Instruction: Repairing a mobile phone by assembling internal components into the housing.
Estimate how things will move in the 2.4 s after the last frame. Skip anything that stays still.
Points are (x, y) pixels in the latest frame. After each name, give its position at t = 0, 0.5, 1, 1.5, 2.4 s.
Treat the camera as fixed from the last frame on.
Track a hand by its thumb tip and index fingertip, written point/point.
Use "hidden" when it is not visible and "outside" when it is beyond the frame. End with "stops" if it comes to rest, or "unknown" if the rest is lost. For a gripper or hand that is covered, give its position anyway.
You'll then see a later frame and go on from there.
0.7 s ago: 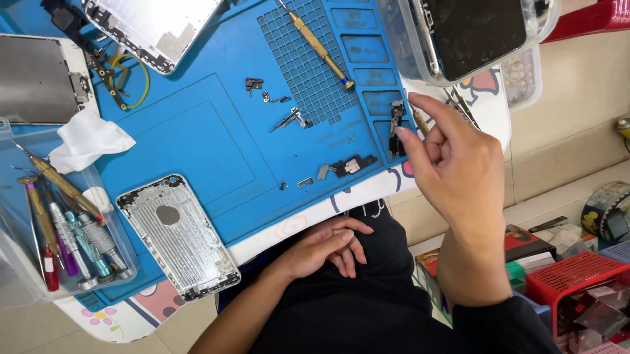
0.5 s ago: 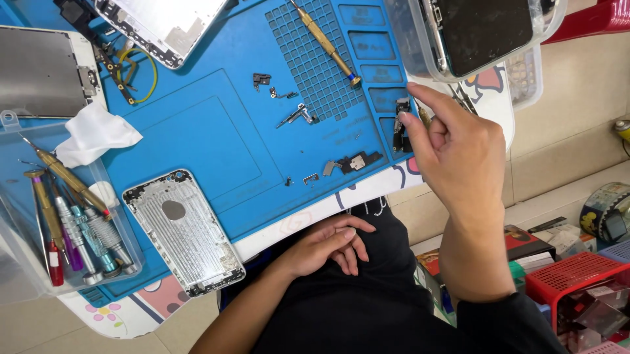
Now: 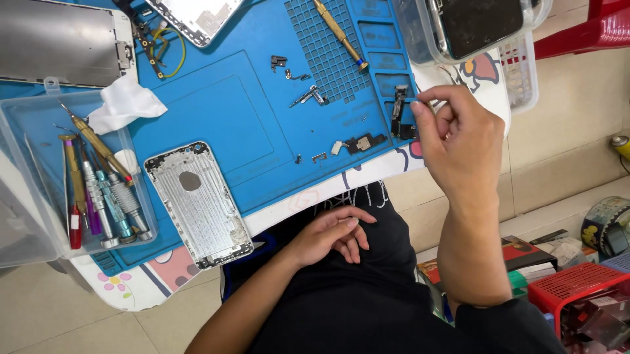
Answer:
black flex cable assembly: (400, 116) (400, 137) (369, 272) (351, 283) (335, 303)
silver phone back housing with logo cutout: (198, 205) (198, 205) (198, 205) (198, 205) (260, 266)
left hand: (354, 218)/(372, 223) (353, 222)/(370, 226) (350, 225)/(369, 229) (286, 247)/(300, 235) (286, 288)/(302, 279)
right hand: (416, 105)/(422, 96) (420, 124)/(426, 117) (392, 280)/(392, 271) (379, 293)/(382, 289) (341, 294)/(334, 291)

